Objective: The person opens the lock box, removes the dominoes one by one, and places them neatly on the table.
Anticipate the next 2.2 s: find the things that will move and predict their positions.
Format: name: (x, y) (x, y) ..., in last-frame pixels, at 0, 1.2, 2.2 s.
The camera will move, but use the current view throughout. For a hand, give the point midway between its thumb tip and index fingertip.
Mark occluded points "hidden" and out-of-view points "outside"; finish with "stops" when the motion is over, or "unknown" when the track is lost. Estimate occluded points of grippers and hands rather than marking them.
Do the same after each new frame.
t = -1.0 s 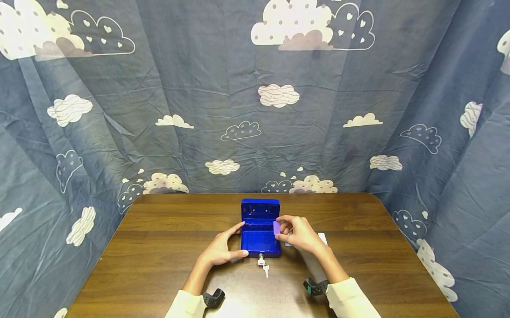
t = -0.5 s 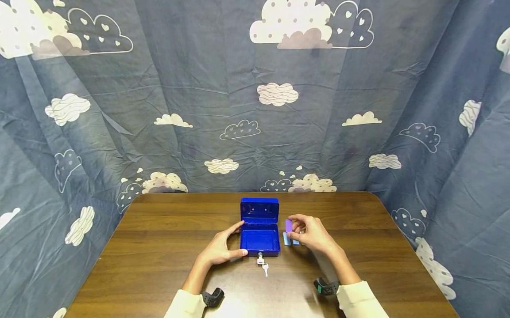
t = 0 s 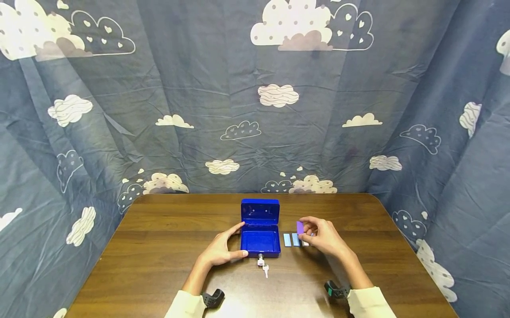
purple domino: (300, 228) (327, 233) hidden
right hand: (306, 228) (331, 232) unknown

